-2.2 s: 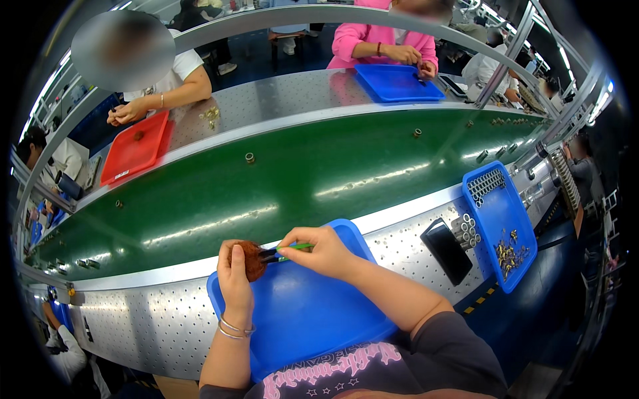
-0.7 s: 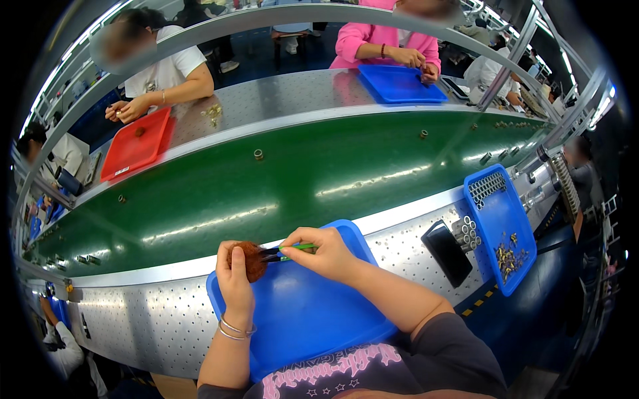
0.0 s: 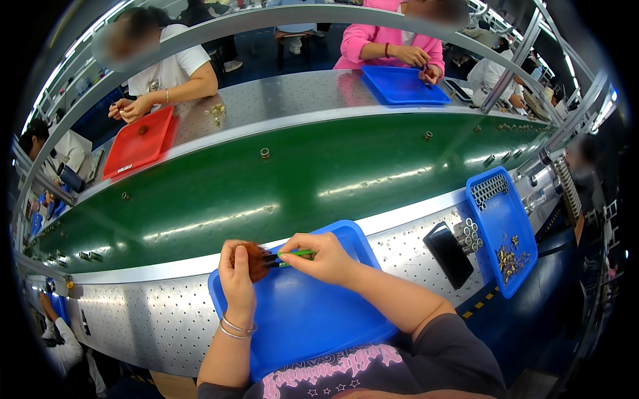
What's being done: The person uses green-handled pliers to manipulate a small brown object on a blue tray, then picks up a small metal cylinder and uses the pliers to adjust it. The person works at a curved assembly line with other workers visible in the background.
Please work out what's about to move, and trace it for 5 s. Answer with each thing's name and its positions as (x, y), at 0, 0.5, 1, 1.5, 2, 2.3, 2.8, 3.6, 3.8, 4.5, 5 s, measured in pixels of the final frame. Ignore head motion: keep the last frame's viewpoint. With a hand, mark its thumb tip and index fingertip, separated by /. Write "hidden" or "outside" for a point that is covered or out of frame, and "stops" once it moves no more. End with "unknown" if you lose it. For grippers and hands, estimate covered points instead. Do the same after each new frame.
green-handled snips: (290, 258) (292, 235) (288, 239) (282, 254) (281, 255) (284, 254) (282, 254) (283, 254) (282, 255) (286, 259) (294, 252)
left hand: (238, 245)/(250, 249) (246, 244)/(253, 238) (242, 244)/(250, 239) (232, 244)/(243, 246) (238, 244)/(248, 248) (239, 246)/(249, 248) (239, 246)/(248, 246) (241, 245)/(250, 247) (239, 245)/(247, 246) (247, 246)/(254, 251) (259, 245)/(262, 248)
right hand: (286, 255)/(286, 250) (298, 230)/(292, 227) (295, 235)/(288, 231) (280, 261)/(283, 261) (280, 261)/(281, 261) (280, 259)/(282, 261) (280, 260)/(281, 260) (281, 260)/(283, 262) (281, 260)/(283, 262) (284, 261)/(286, 264) (286, 254)/(288, 250)

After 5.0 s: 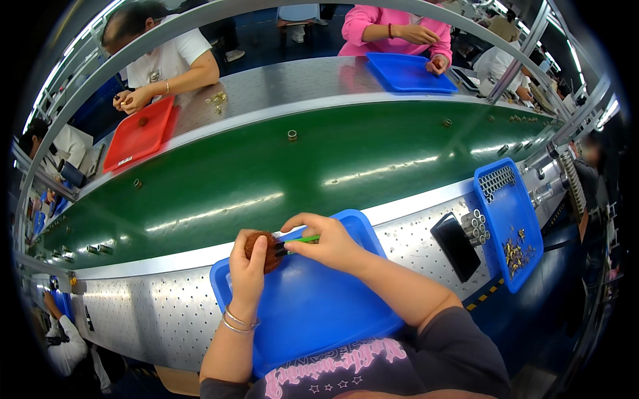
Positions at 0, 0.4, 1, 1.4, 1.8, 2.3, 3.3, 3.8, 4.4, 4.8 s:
green-handled snips: (298, 243) (300, 241) (302, 242) (308, 238) (308, 235) (307, 239) (305, 244) (304, 245) (300, 232) (322, 245)
left hand: (261, 236)/(264, 239) (260, 234)/(266, 235) (269, 236)/(270, 237) (273, 236)/(274, 236) (276, 236)/(275, 236) (272, 238)/(272, 237) (272, 241)/(271, 239) (272, 241)/(271, 241) (251, 226)/(266, 228) (247, 224)/(271, 232)
right hand: (289, 245)/(291, 241) (293, 241)/(295, 238) (295, 239)/(297, 236) (300, 238)/(302, 235) (298, 236)/(301, 233) (299, 239)/(301, 236) (296, 242)/(297, 239) (295, 244)/(296, 242) (311, 223)/(302, 228) (333, 228)/(328, 243)

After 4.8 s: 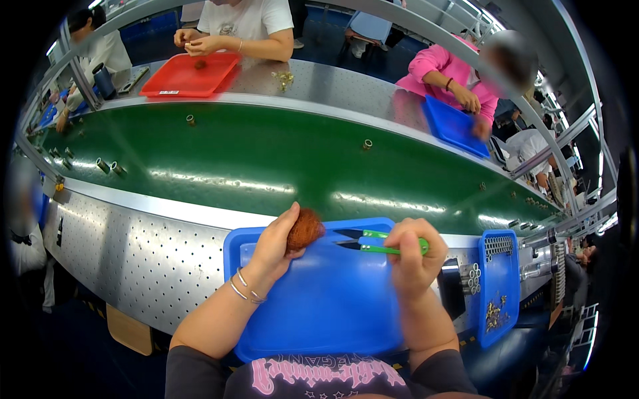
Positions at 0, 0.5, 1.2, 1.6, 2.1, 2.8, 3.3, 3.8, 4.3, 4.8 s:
green-handled snips: (381, 242) (338, 255) (329, 253) (356, 232) (334, 229) (335, 239) (340, 237) (341, 238) (337, 240) (330, 242)
left hand: (293, 203)/(311, 218) (300, 206)/(318, 220) (298, 205)/(315, 216) (296, 203)/(311, 212) (292, 206)/(298, 213) (304, 216)/(306, 219) (309, 219)/(309, 222) (309, 218)/(308, 220) (306, 221)/(306, 221) (300, 223)/(297, 226)
right hand: (398, 231)/(387, 243) (344, 242)/(345, 248) (342, 245)/(337, 253) (377, 220)/(365, 232) (338, 225)/(335, 217) (329, 237)/(335, 236) (331, 234)/(336, 236) (334, 234)/(337, 236) (330, 236)/(334, 235) (333, 224)/(342, 243)

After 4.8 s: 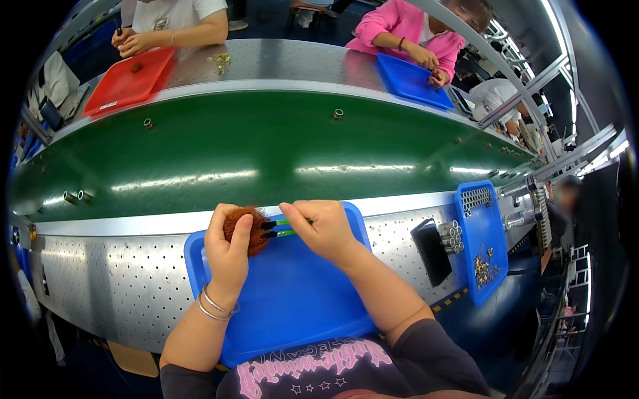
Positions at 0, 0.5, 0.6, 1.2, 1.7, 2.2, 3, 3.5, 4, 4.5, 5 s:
brown fibrous scouring ball: (248, 231) (249, 232) (250, 232) (235, 217) (241, 222) (235, 223) (240, 229) (226, 226) (228, 230) (230, 233) (233, 235)
green-handled snips: (287, 227) (283, 227) (284, 224) (283, 211) (283, 214) (280, 219) (282, 222) (280, 210) (291, 214) (283, 217) (274, 223)
left hand: (248, 215)/(246, 217) (250, 213)/(252, 221) (255, 216)/(255, 218) (243, 211)/(239, 196) (250, 211)/(246, 204) (241, 214)/(236, 204) (253, 221)/(248, 215) (234, 215)/(230, 205) (238, 220)/(232, 209) (246, 226)/(240, 216) (251, 231)/(247, 221)
right hand: (285, 207)/(300, 225) (282, 207)/(296, 222) (286, 203)/(299, 219) (288, 192)/(300, 211) (286, 194)/(299, 211) (281, 201)/(295, 218) (283, 200)/(298, 218) (277, 202)/(278, 209) (283, 215)/(285, 217) (277, 218)/(281, 221) (270, 222)/(285, 228)

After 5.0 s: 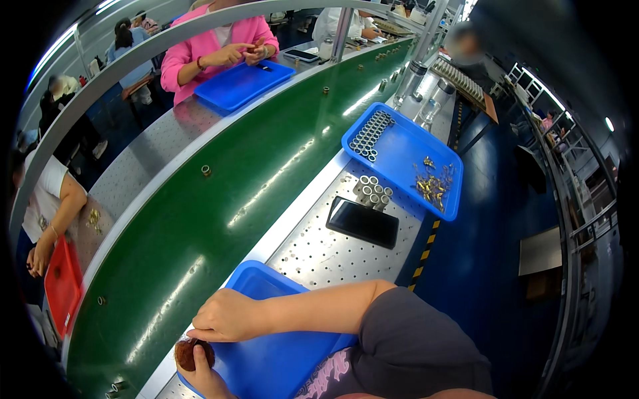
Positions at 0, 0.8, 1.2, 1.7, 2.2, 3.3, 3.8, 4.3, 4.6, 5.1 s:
green-handled snips: (202, 333) (201, 330) (203, 327) (198, 325) (202, 327) (203, 326) (202, 323) (184, 326) (200, 322) (201, 325)
left hand: (200, 345)/(194, 337) (190, 350)/(186, 340) (195, 347)/(188, 337) (189, 349)/(182, 339) (197, 349)/(188, 336) (195, 348)/(191, 336) (194, 347)/(190, 336) (179, 350)/(175, 338) (190, 349)/(186, 334) (192, 348)/(187, 334)
right hand: (197, 337)/(214, 328) (191, 338)/(193, 337) (193, 335)/(200, 335) (188, 328)/(193, 330) (189, 330)/(200, 332) (186, 328)/(196, 331) (184, 324)/(197, 332) (181, 317)/(184, 321) (184, 326)/(192, 332) (185, 329)/(195, 336)

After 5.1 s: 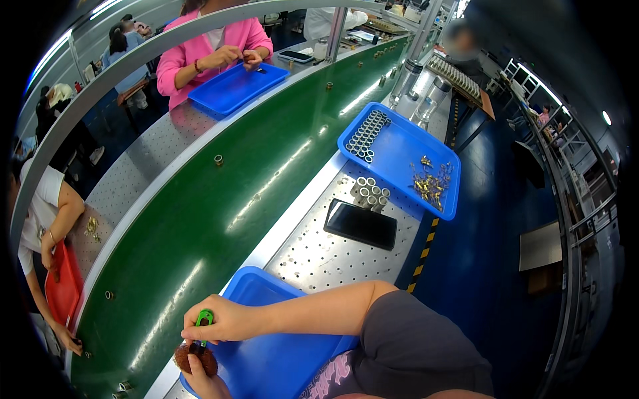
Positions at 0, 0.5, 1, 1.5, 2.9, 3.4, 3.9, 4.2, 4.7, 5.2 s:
left hand: (193, 355)/(188, 340) (196, 356)/(191, 340) (194, 354)/(188, 342) (197, 355)/(191, 344) (198, 355)/(193, 345) (198, 355)/(195, 346) (199, 352)/(191, 334) (198, 352)/(194, 340) (180, 351)/(180, 342) (169, 350)/(172, 340)
right hand: (186, 336)/(196, 343) (185, 334)/(198, 343) (181, 317)/(200, 339) (182, 318)/(197, 339) (183, 319)/(200, 339) (183, 323)/(201, 341) (183, 323)/(200, 341) (183, 322)/(199, 340) (181, 329)/(193, 335) (180, 327)/(191, 333)

